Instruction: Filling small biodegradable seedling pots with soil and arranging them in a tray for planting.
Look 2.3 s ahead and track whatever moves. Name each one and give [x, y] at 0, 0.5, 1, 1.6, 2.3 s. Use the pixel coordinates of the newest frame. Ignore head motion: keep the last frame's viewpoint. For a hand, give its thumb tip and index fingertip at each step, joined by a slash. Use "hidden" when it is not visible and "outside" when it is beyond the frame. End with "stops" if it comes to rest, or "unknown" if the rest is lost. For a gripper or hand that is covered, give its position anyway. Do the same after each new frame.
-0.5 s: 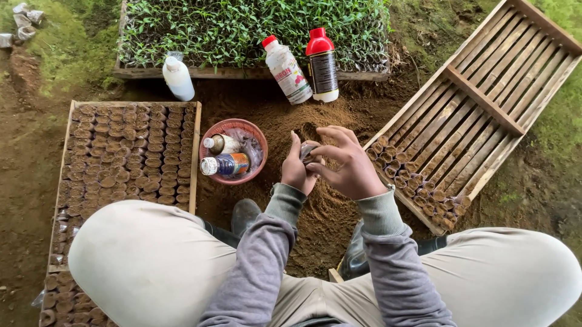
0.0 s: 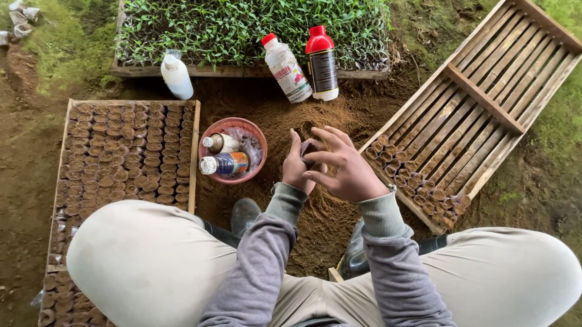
left hand: [290, 129]/[320, 148] [290, 130]/[315, 145] [287, 128]/[316, 147] [284, 133]/[312, 151] [277, 133]/[316, 144]
right hand: [302, 175]/[301, 158] [302, 169]/[304, 154] [304, 168]/[302, 154] [305, 162]/[306, 145] [313, 143]/[311, 129]

